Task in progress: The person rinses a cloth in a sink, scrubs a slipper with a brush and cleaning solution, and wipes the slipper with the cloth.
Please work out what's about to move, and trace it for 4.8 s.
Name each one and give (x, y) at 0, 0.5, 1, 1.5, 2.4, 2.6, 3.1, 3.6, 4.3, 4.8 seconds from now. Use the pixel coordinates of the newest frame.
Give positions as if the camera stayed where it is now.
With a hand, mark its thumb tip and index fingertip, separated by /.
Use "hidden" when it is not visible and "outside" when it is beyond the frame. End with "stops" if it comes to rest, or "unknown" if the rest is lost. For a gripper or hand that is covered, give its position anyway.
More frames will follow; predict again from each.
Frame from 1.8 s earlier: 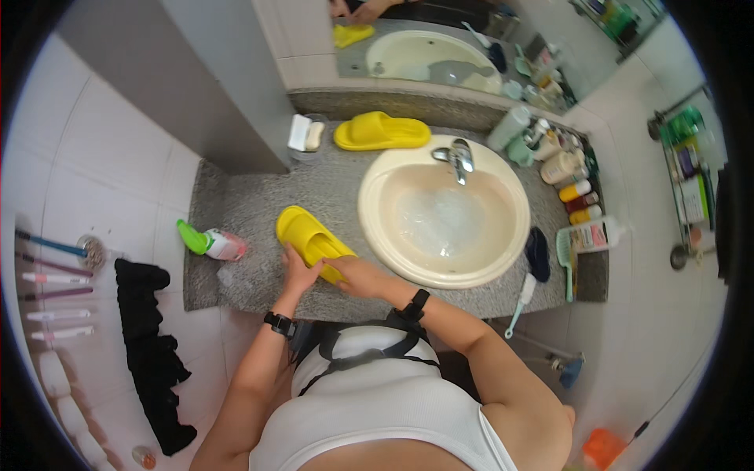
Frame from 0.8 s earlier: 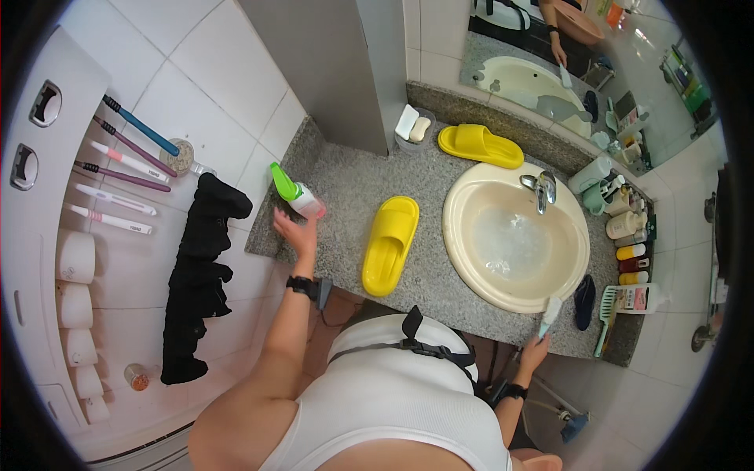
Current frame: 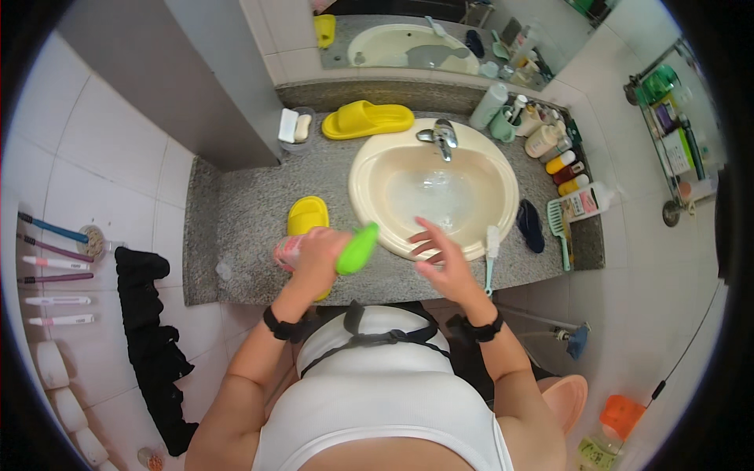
white and pink spray bottle: (297, 251) (329, 248) (367, 254) (369, 265) (346, 280) (341, 274) (340, 275) (327, 259) (319, 264) (261, 260)
green trigger spray head: (357, 248) (405, 258) (424, 252) (411, 258) (399, 257) (394, 257) (390, 270) (380, 246) (377, 250) (388, 263)
left hand: (345, 250)/(347, 242) (384, 262)/(388, 250) (345, 258)/(346, 230) (359, 272)/(361, 249) (334, 308)/(345, 276) (329, 295)/(330, 265) (320, 282)/(324, 257) (312, 268)/(306, 244) (304, 273)/(299, 252) (266, 280)/(241, 261)
right hand: (415, 258)/(421, 220) (386, 274)/(390, 240) (415, 257)/(420, 226) (422, 256)/(413, 221) (415, 263)/(407, 257) (423, 220)/(417, 203) (387, 275)/(369, 250) (396, 238)/(390, 221) (390, 252)/(382, 238) (401, 253)/(402, 246)

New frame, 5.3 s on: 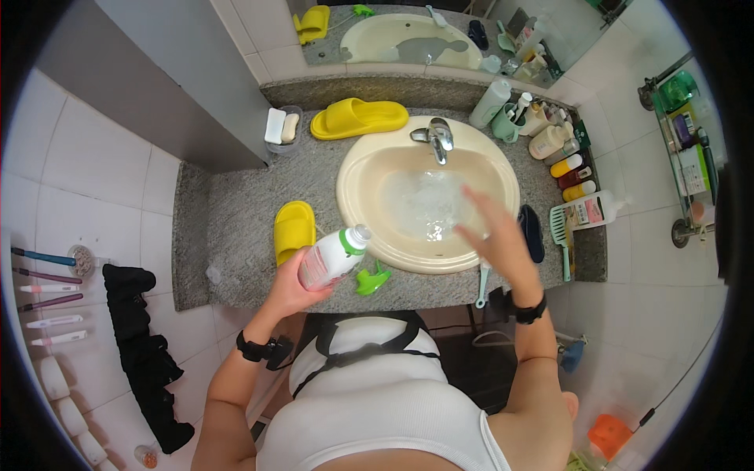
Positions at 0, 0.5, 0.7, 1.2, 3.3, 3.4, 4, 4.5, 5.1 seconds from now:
white and pink spray bottle: (330, 258) (339, 250) (339, 251) (364, 247) (437, 203) (437, 203) (436, 208) (415, 219) (443, 206)
left hand: (332, 287)/(320, 248) (345, 284)/(331, 244) (346, 285)/(331, 245) (367, 275)/(356, 244) (348, 283)/(346, 263) unknown
right hand: (462, 227)/(469, 183) (449, 152)/(445, 136) (444, 147)/(441, 138) (392, 258)/(382, 215) (430, 202)/(438, 190) (430, 202)/(438, 190) (430, 208)/(437, 195) (402, 232)/(409, 203) (437, 206)/(445, 194)

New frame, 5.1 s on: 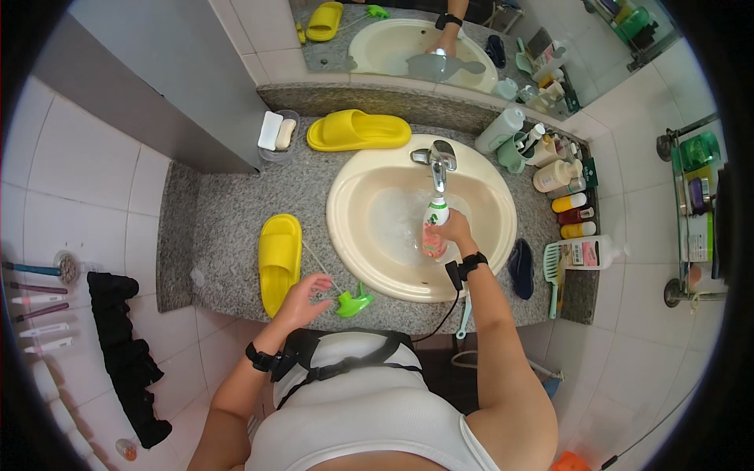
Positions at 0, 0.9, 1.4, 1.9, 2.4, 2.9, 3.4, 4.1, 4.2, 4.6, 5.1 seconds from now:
white and pink spray bottle: (435, 227) (429, 223) (422, 227) (362, 277) (294, 269) (284, 287) (287, 304) (292, 303) (296, 305) (311, 308) (317, 302)
green trigger spray head: (352, 303) (352, 303) (352, 303) (352, 303) (352, 303) (345, 309) (460, 328) (440, 347) (424, 349) (328, 353) (351, 328)
left hand: (330, 300)/(330, 277) (328, 302)/(328, 279) (332, 302)/(332, 276) (368, 296)/(365, 260) (319, 293)/(309, 268) (299, 306)/(281, 276) (285, 309)/(270, 290) (291, 309)/(274, 289) (291, 309)/(277, 290) (303, 311)/(297, 290) (308, 307)/(301, 287)
right hand: (428, 228)/(438, 215) (424, 223)/(433, 211) (415, 234)/(425, 216) (366, 298)/(363, 248) (435, 185)/(444, 162) (365, 310)/(345, 294) (487, 315)/(468, 285) (470, 327)/(452, 294) (457, 327)/(441, 294) (363, 338)/(352, 307) (380, 320)/(373, 286)

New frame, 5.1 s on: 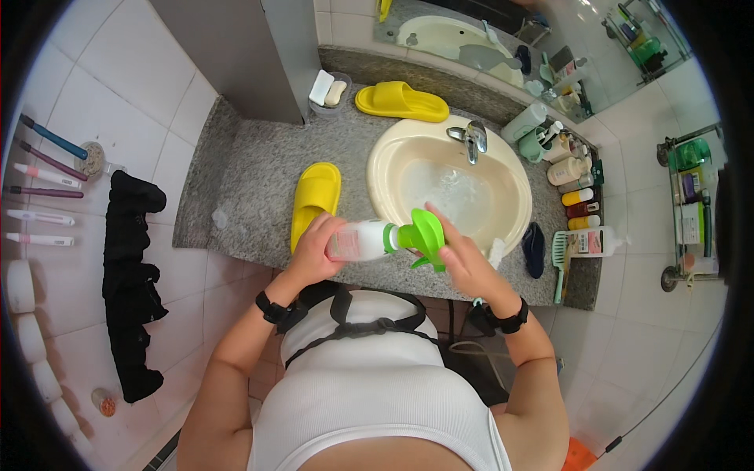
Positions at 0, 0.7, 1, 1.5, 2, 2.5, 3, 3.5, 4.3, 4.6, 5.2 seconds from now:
white and pink spray bottle: (359, 241) (363, 246) (373, 254) (373, 250) (379, 256) (385, 247) (385, 244) (383, 242) (374, 242) (368, 234) (382, 245)
green trigger spray head: (424, 238) (432, 240) (437, 265) (441, 246) (452, 260) (459, 243) (455, 238) (446, 223) (440, 227) (421, 201) (453, 222)
left hand: (348, 247)/(347, 223) (354, 254)/(354, 230) (360, 259)/(362, 236) (366, 268)/(366, 238) (374, 272)/(374, 241) (382, 270)/(379, 234) (383, 272)/(380, 235) (379, 268)/(380, 233) (367, 271)/(370, 229) (367, 266)/(366, 227) (376, 277)/(378, 236)
right hand: (431, 253)/(426, 221) (448, 246)/(454, 231) (442, 259)/(429, 236) (449, 264)/(433, 227) (425, 272)/(422, 239) (409, 250)/(424, 215) (417, 247)/(421, 220) (413, 245)/(419, 214) (465, 239)/(462, 214) (447, 269)/(441, 238) (411, 241)/(408, 213)

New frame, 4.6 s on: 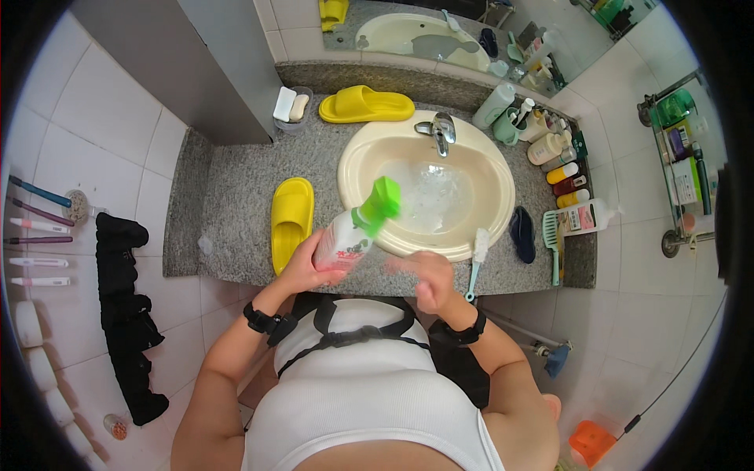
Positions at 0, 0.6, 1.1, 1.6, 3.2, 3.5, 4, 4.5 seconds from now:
white and pink spray bottle: (343, 243) (355, 252) (363, 246) (371, 278) (383, 257) (380, 259) (376, 259) (350, 268)
green trigger spray head: (379, 205) (407, 220) (417, 211) (417, 251) (437, 243) (423, 253) (430, 221) (408, 217)
left hand: (344, 275)/(340, 236) (355, 285)/(352, 243) (360, 273)/(351, 230) (362, 303)/(386, 273) (377, 272)/(380, 239) (375, 283)/(379, 247) (382, 283)/(372, 238) (344, 299)/(345, 257)
right hand: (419, 270)/(410, 239) (380, 245)/(375, 218) (399, 230)/(394, 209) (394, 268)/(385, 253) (391, 245)/(406, 257) (378, 264)/(396, 269) (387, 224)/(394, 230) (369, 215)/(385, 231)

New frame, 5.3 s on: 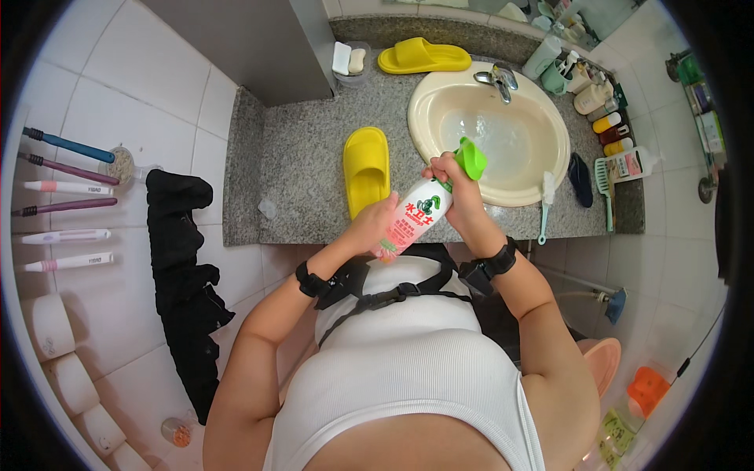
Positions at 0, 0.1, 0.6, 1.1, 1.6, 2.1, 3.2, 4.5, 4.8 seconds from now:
yellow slipper: (366, 173) (366, 173) (366, 173) (366, 173) (366, 173) (370, 179) (373, 180) (376, 183) (375, 186)
white and pink spray bottle: (413, 217) (414, 217) (420, 208) (418, 211) (420, 190) (452, 208) (458, 234) (455, 211) (452, 202)
green trigger spray head: (469, 160) (470, 160) (473, 164) (469, 168) (473, 161) (426, 191) (420, 196) (421, 174) (419, 164)
left hand: (394, 196)/(399, 212) (391, 192)/(399, 211) (419, 237)/(412, 210) (409, 234)/(410, 202) (411, 212)/(400, 182) (377, 231)/(379, 201) (385, 220)/(355, 196) (363, 232)/(342, 183) (361, 231)/(343, 185)
right hand: (435, 158)/(448, 173) (435, 157)/(448, 173) (439, 153)/(447, 168) (428, 167)/(446, 184) (447, 155)/(453, 142) (422, 195)/(411, 186) (405, 205)/(412, 197) (408, 185)/(410, 178) (405, 176)/(406, 168)

